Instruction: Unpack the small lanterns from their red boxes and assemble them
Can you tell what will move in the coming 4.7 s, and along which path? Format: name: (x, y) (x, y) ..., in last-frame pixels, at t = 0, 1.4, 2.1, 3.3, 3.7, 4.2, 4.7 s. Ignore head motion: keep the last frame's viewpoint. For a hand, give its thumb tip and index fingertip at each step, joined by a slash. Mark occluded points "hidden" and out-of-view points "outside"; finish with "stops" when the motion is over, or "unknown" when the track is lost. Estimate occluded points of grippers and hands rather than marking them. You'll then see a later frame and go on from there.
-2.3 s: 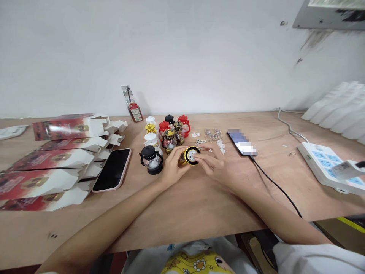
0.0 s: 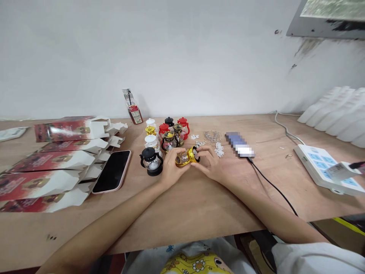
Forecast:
gold mini lantern: (186, 158) (187, 158) (188, 160) (189, 159) (191, 165) (187, 160) (189, 158)
left hand: (189, 162)/(185, 152) (187, 166)/(189, 152) (187, 167)/(191, 153) (189, 166)/(188, 152) (194, 171)/(192, 158) (190, 165)/(186, 154) (191, 165)/(187, 155)
right hand: (193, 163)/(195, 157) (203, 135)/(202, 136) (203, 157)/(198, 160) (206, 151)/(201, 144) (212, 139)/(211, 139) (221, 125)/(220, 127) (225, 123)/(225, 125)

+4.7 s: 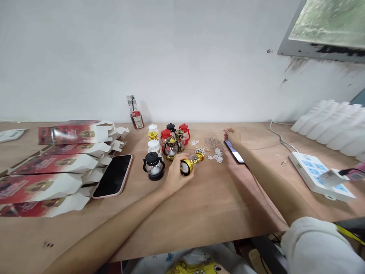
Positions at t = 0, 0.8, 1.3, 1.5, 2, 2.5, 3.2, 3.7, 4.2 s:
gold mini lantern: (191, 163) (191, 163) (191, 164) (191, 163) (191, 162) (189, 171) (183, 165) (185, 166) (187, 169)
thin wire lantern handle: hidden hidden hidden hidden (222, 135) (212, 144) (202, 158) (202, 160) (204, 161)
left hand: (192, 170)/(189, 160) (192, 170)/(189, 159) (192, 169)/(189, 160) (192, 169)/(189, 160) (192, 169)/(187, 158) (185, 170)/(182, 166) (178, 167)/(176, 163) (181, 169)/(179, 164) (184, 172)/(180, 166)
right hand: (224, 130)/(224, 132) (218, 135)/(218, 133) (203, 148)/(204, 146) (203, 146)/(205, 144) (222, 132)/(224, 131) (216, 143)/(214, 142) (206, 156)/(206, 158) stops

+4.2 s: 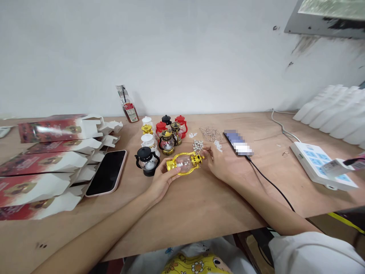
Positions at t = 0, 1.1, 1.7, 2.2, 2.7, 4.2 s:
gold mini lantern: (184, 164) (188, 162) (197, 159) stops
red cardboard lantern box: (56, 130) (56, 130) (56, 130) (69, 130) hidden (156, 184)
left hand: (180, 167)/(176, 161) (188, 172)/(181, 165) (200, 177)/(193, 159) (101, 130)/(83, 107) unknown
right hand: (205, 150)/(203, 152) (212, 142)/(210, 144) (202, 168)/(200, 169) (194, 186)/(184, 187) (187, 188)/(180, 187) (196, 189)/(184, 187)

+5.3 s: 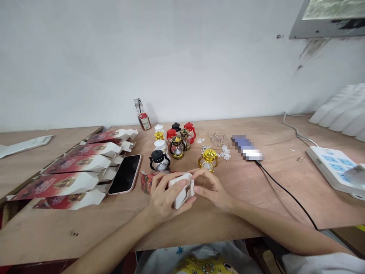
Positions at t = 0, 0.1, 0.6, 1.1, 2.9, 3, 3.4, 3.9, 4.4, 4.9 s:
gold mini lantern: (208, 161) (208, 161) (208, 161) (208, 161) hidden (194, 156) (194, 151) (190, 150) (190, 154) (192, 158)
red cardboard lantern box: (169, 187) (170, 187) (170, 187) (172, 184) (187, 165) (187, 165) (190, 167) (190, 169) (191, 168) (193, 170)
right hand: (196, 190)/(194, 181) (195, 190)/(196, 182) (192, 192)/(194, 181) (199, 202)/(194, 180) unknown

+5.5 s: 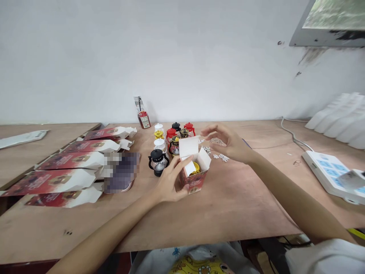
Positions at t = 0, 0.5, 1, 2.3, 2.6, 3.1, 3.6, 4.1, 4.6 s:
black mini lantern: (159, 162) (159, 162) (159, 162) (159, 162) (159, 162) (159, 162) (160, 162) (203, 163) (220, 148)
red cardboard lantern box: (194, 174) (192, 175) (193, 177) hidden (164, 117) (168, 119) stops
left hand: (187, 185)/(193, 158) (192, 181)/(191, 151) (194, 183)/(189, 161) (199, 190)/(197, 171) (199, 190)/(196, 171) (198, 190)/(197, 172) (165, 156)/(154, 149) (188, 156)/(187, 161) (203, 156)/(200, 155)
right hand: (206, 147)/(201, 135) (197, 166)/(187, 150) (202, 169)/(190, 160) unknown

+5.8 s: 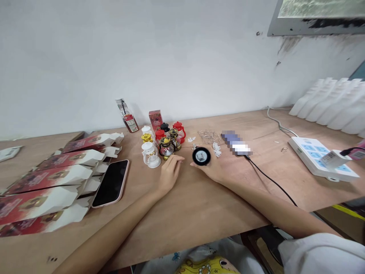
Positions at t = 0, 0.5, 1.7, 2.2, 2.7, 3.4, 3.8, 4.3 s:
black mini lantern: (201, 156) (201, 158) (197, 165) (202, 156) (209, 147) (203, 153) (203, 155) (210, 146)
left hand: (180, 161)/(184, 161) (192, 161)/(193, 161) (195, 164)/(195, 166) (187, 157)/(188, 156) (195, 153)/(194, 153) (198, 150)/(200, 150) (202, 154)/(202, 153) (195, 147)/(195, 148)
right hand: (192, 164)/(197, 148) (194, 164)/(201, 150) (191, 171)/(197, 153) (198, 160)/(204, 148) (205, 150)/(212, 140) (201, 155)/(205, 145) (199, 157)/(203, 148) (206, 149)/(212, 138)

